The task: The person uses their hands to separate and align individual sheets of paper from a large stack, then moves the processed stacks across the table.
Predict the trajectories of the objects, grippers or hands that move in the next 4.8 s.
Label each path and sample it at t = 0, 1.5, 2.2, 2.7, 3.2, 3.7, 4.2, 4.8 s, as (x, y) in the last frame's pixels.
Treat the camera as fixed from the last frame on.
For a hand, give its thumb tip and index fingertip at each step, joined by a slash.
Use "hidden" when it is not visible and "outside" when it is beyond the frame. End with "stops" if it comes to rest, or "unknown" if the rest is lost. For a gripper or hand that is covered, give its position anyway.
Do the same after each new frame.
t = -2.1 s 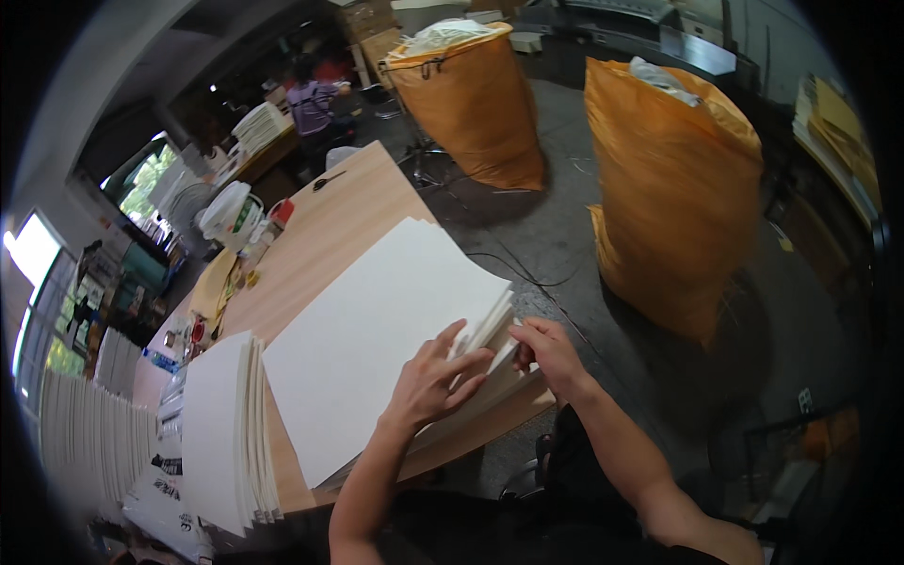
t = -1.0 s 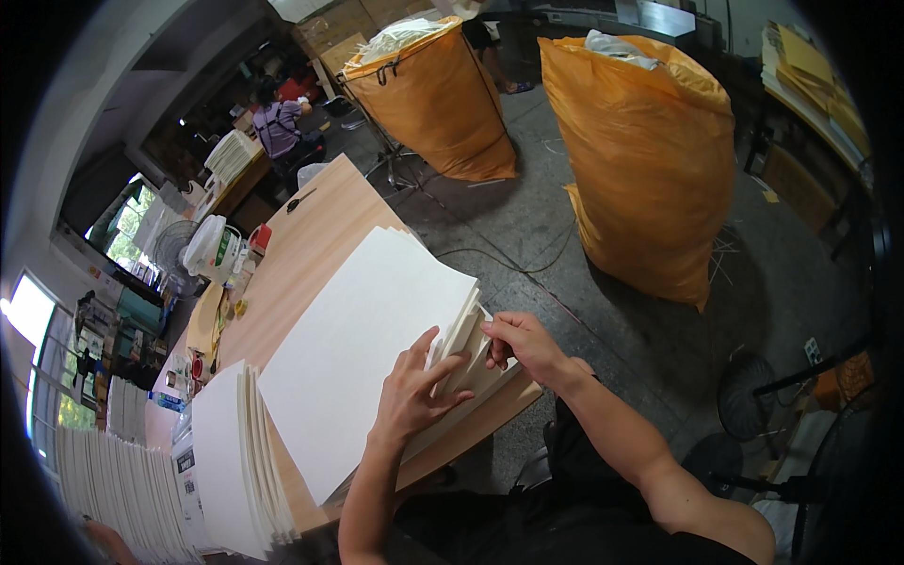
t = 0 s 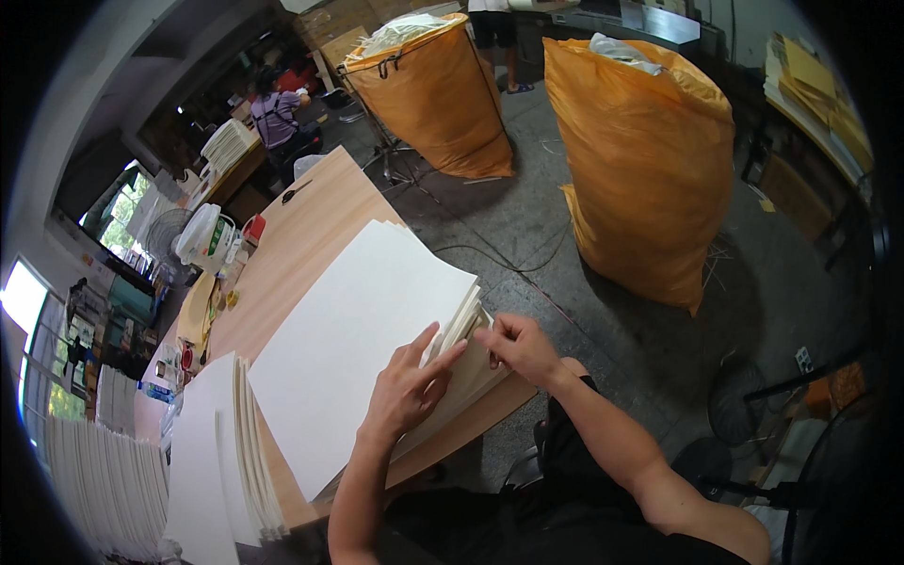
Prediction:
batch of white paper sheets: (353, 345) (347, 360) (354, 353) (314, 362) (211, 458) (225, 462) (211, 452) (211, 452)
left hand: (452, 378)/(464, 352) (428, 401)/(398, 370) (269, 459)/(305, 439) (264, 479)/(256, 453) (230, 533)/(226, 523) (240, 548)/(237, 538) (433, 411)/(438, 395) (445, 393)/(443, 370)
right hand: (485, 327)/(493, 347) (454, 349)/(427, 350) (476, 336)/(460, 338) (413, 348)/(408, 338) (213, 392)/(213, 392) (260, 434)/(265, 425) (544, 342)/(551, 347) (477, 328)/(496, 346)

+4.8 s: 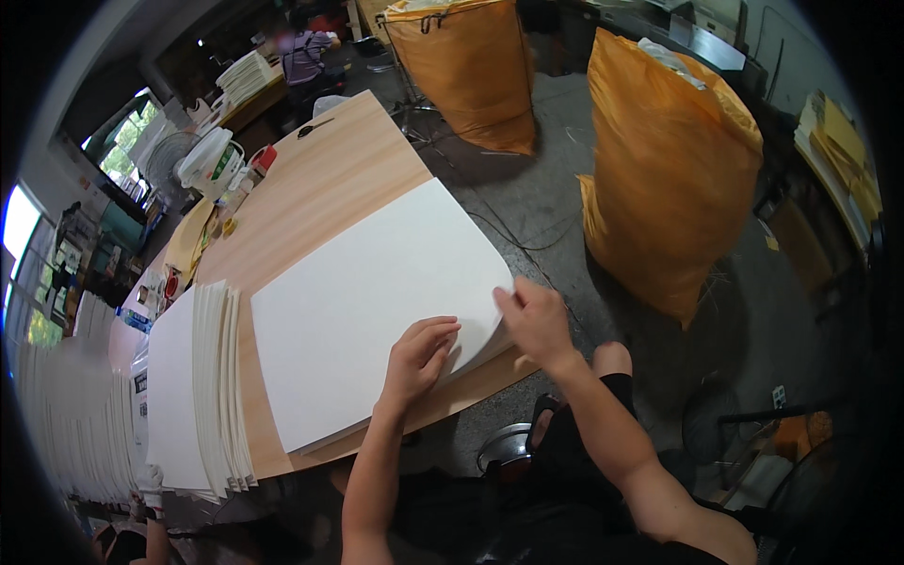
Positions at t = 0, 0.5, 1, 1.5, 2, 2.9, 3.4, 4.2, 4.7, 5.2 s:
left hand: (452, 351)/(455, 326) (466, 365)/(455, 322) (451, 346)/(452, 316) (454, 347)/(449, 317) (464, 355)/(454, 320) (469, 363)/(473, 326) (462, 341)/(458, 302) (472, 358)/(465, 318) (469, 358)/(470, 317) (468, 357)/(473, 315)
right hand: (501, 287)/(515, 309) (498, 285)/(512, 307) (494, 280)/(507, 303) (493, 282)/(509, 309) (498, 279)/(512, 305) (487, 367)/(479, 347) (524, 321)/(539, 323) (500, 278)/(502, 302) (508, 277)/(508, 304) (507, 290)/(517, 310)

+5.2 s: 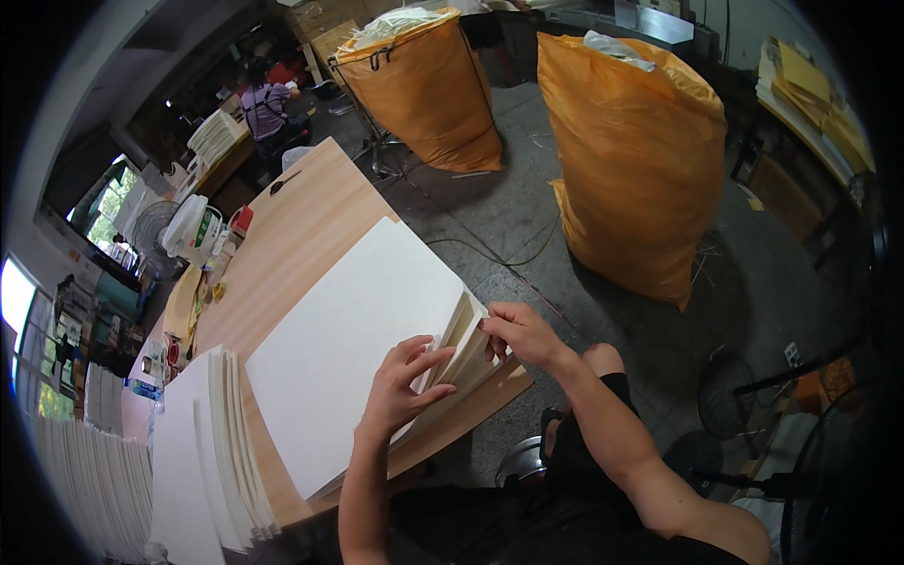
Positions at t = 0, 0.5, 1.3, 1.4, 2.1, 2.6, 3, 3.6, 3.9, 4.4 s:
left hand: (454, 389)/(451, 349) (441, 374)/(447, 351) (452, 382)/(450, 353) (452, 384)/(450, 352) (450, 385)/(449, 352) (452, 385)/(454, 352) (455, 388)/(464, 354) (453, 370)/(442, 327) (442, 362)/(464, 338) (462, 383)/(458, 346)
right hand: (480, 319)/(493, 337) (470, 315)/(483, 331) (472, 309)/(483, 331) (473, 310)/(483, 331) (485, 320)/(496, 338) (486, 322)/(501, 338) (484, 380)/(481, 366) (514, 338)/(532, 341) (474, 324)/(492, 336) (481, 311)/(489, 333)

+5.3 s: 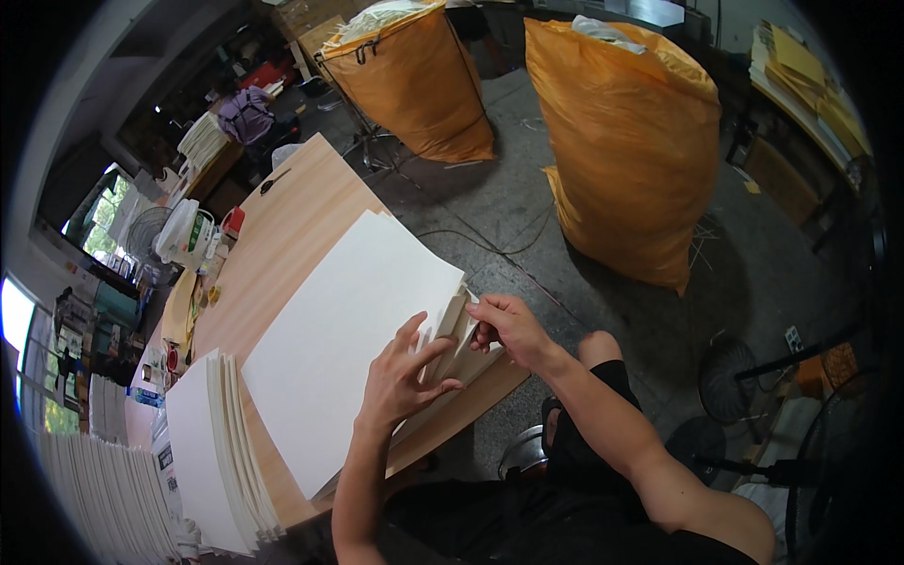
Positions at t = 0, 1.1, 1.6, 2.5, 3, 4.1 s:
left hand: (455, 378)/(452, 343) (453, 378)/(452, 342) (452, 376)/(466, 346) (438, 368)/(461, 349) (460, 385)/(461, 348) (458, 371)/(461, 342)
right hand: (472, 304)/(479, 324) (490, 327)/(499, 329) (481, 372)/(475, 358) (504, 333)/(522, 334) (474, 314)/(483, 333) (476, 323)/(459, 320)

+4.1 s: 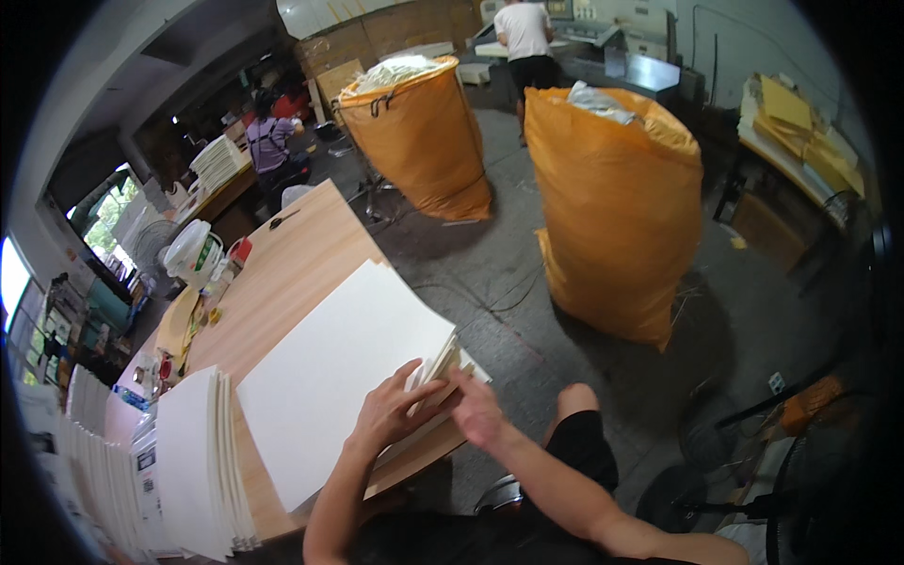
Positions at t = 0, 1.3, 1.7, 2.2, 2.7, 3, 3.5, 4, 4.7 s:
batch of white paper sheets: (342, 374) (343, 385) (265, 390) (182, 468) (196, 481) (189, 462) stops
left hand: (438, 408)/(443, 382) (265, 452)/(272, 434) (237, 512)/(224, 487) (200, 556)/(196, 544) (207, 562)/(207, 550) (233, 530)/(222, 523) (410, 411)/(415, 400) (423, 418)/(414, 394) (404, 412)/(406, 390)
right hand: (457, 367)/(442, 364) (449, 358)/(448, 350) (364, 333)/(360, 324) (186, 390)/(187, 391) (228, 436)/(233, 425) (488, 339)/(491, 343) (490, 377)/(501, 382) (445, 359)/(455, 370) (439, 358)/(453, 368)

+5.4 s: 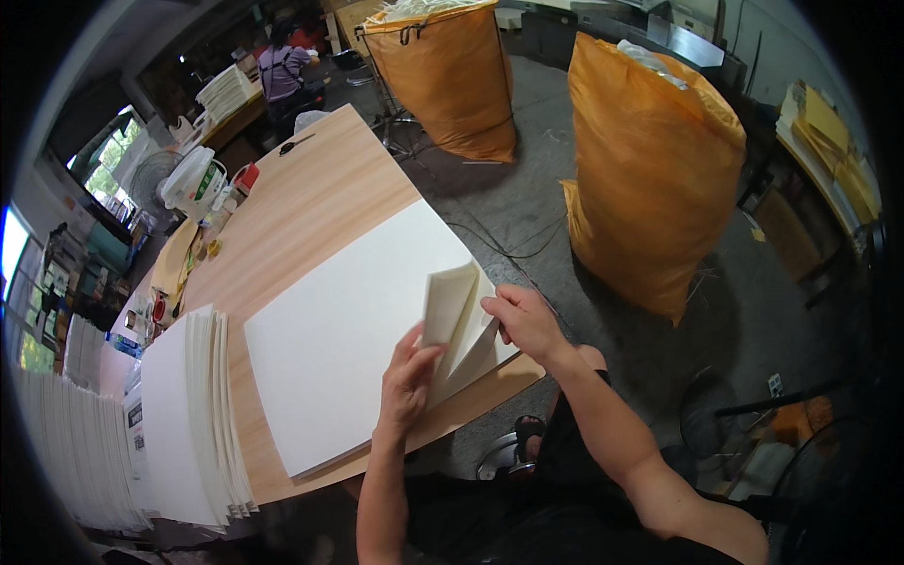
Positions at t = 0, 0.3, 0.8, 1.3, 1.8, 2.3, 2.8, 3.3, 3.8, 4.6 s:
left hand: (433, 363)/(443, 347) (457, 381)/(441, 345) (460, 380)/(450, 346) (458, 383)/(474, 353) (455, 364)/(450, 326) (447, 359)/(453, 339) (462, 379)/(458, 341) (446, 361)/(464, 339) (460, 374)/(459, 340) (451, 363)/(459, 335)
right hand: (482, 299)/(496, 319) (485, 298)/(496, 321) (486, 296)/(493, 319) (482, 388)/(475, 374) (523, 339)/(539, 342) (479, 313)/(496, 329) (489, 300)/(494, 322) (488, 305)/(500, 326) (497, 303)/(505, 327) (499, 303)/(504, 328)

